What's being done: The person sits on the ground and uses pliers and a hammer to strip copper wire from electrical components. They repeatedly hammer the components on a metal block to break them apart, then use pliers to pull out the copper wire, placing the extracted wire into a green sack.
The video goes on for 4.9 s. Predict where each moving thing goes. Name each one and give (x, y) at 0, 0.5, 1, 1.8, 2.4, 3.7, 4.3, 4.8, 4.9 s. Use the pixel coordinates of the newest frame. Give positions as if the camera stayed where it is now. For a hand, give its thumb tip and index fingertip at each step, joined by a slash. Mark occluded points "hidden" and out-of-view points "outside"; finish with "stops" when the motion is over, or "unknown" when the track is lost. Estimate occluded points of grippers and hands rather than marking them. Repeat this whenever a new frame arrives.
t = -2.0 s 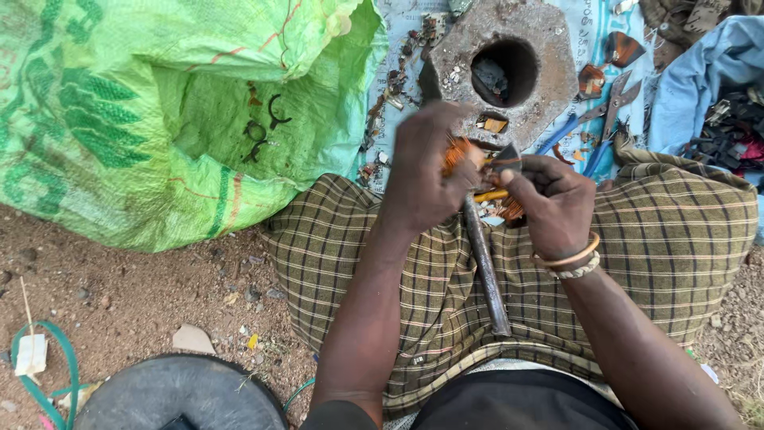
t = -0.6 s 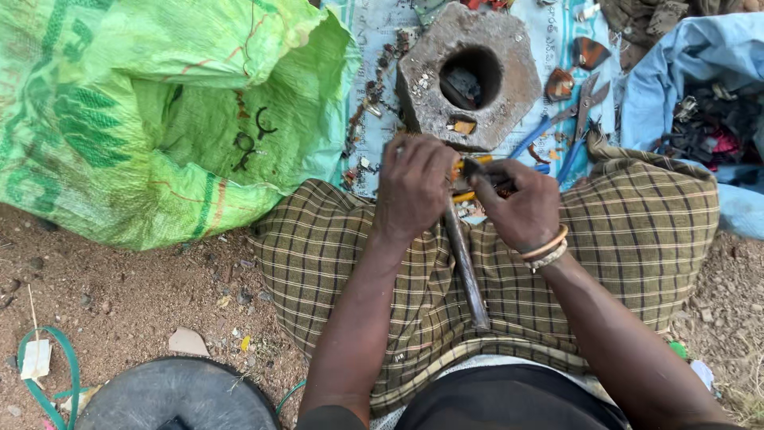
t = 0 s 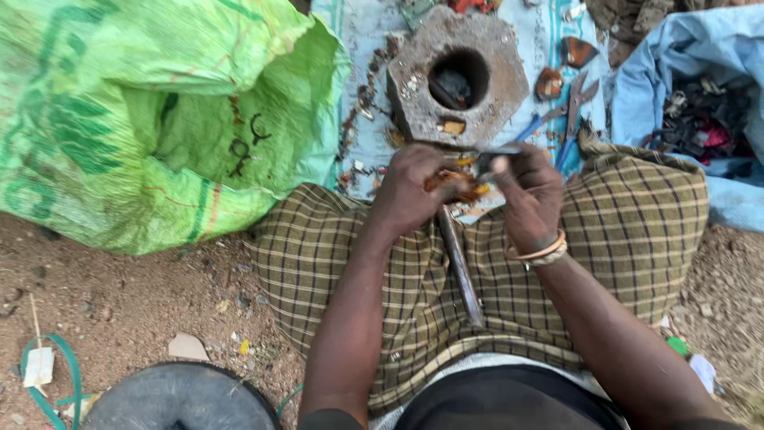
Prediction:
metal-handled hammer: (454, 247) (454, 247) (454, 247) (454, 247) (452, 235) (438, 133) (451, 160) (446, 142) (423, 146)
copper wire coil: (451, 183) (457, 181) (439, 171) (452, 160) (426, 128) (420, 126) (419, 123) (419, 121) (413, 130)
left hand: (467, 192)/(452, 159) (443, 156)/(450, 156) (454, 174)/(435, 132) (436, 162)/(442, 142) (415, 146)/(409, 110) (421, 154)/(388, 111) stops
right hand: (507, 163)/(513, 149) (574, 167)/(572, 156) (473, 172)/(474, 158) (485, 161)/(481, 155) (446, 243)/(468, 229) (446, 167)/(459, 111) (454, 181)/(472, 126) (454, 167)/(464, 109) (446, 164)/(450, 106)

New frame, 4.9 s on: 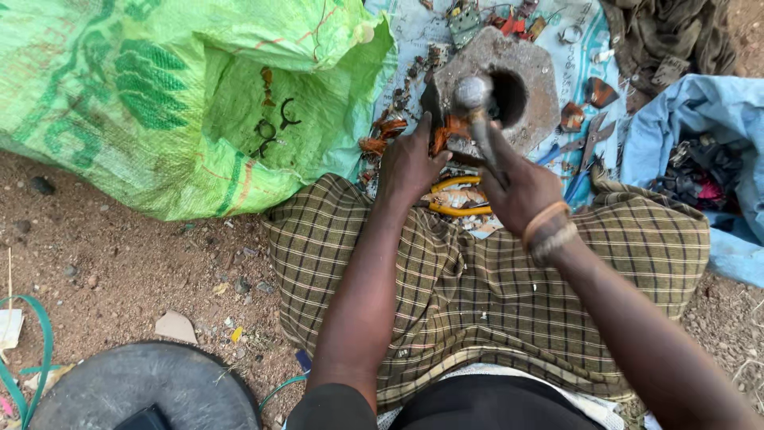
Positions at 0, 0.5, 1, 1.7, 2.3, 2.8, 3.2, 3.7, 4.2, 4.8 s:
metal-handled hammer: (485, 141) (495, 239) (482, 250) stops
copper wire coil: (449, 130) (459, 116) (463, 128) (484, 147) (474, 171) (475, 168) (502, 173) (499, 185) (479, 164) (476, 164)
left hand: (451, 154)/(425, 108) (459, 129)/(442, 98) (456, 133)/(454, 102) (474, 151)/(475, 130) (473, 157)/(473, 154) (442, 126)/(461, 130) (445, 133)/(451, 121) (538, 127)/(532, 94) (467, 151)/(466, 140) (463, 144)/(465, 137)
right hand: (487, 166)/(502, 109) (487, 240)/(488, 215) (499, 118)/(497, 104) (487, 158)/(495, 130) (498, 149)/(488, 130) (480, 160)/(484, 131) (517, 158)/(523, 133) (516, 186)/(520, 161) (510, 162)/(511, 148) (499, 153)/(502, 134)

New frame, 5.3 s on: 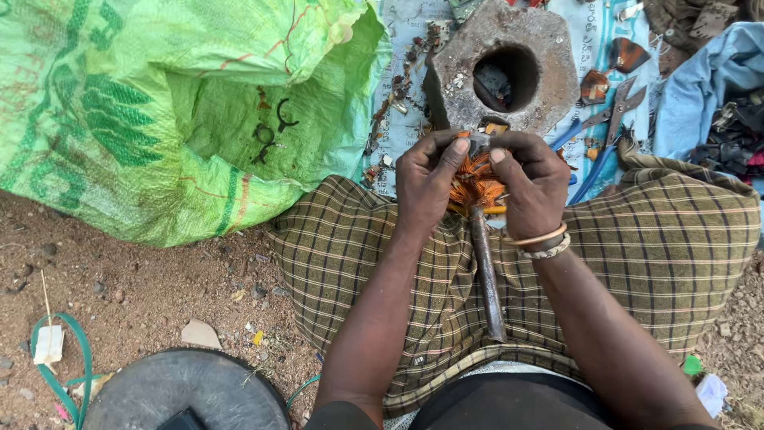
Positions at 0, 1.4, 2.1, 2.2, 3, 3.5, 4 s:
copper wire coil: (474, 182) (485, 177) (483, 172) (484, 164) (470, 176) (456, 152) (440, 151)
dark ferrite core fragment: hidden hidden (526, 152) (528, 148) (492, 157) (493, 139) (469, 130)
left hand: (463, 144)/(465, 137) (468, 144)/(475, 139) (466, 143)/(462, 133) (476, 157)/(472, 141) (475, 144)/(475, 143) (471, 162)/(471, 132) (452, 153)/(463, 120)
right hand: (490, 150)/(494, 138) (649, 161)/(666, 127) (528, 160)/(530, 147) (535, 158)/(537, 145) (497, 167)/(507, 158) (501, 143)/(502, 126) (496, 130)/(492, 118)

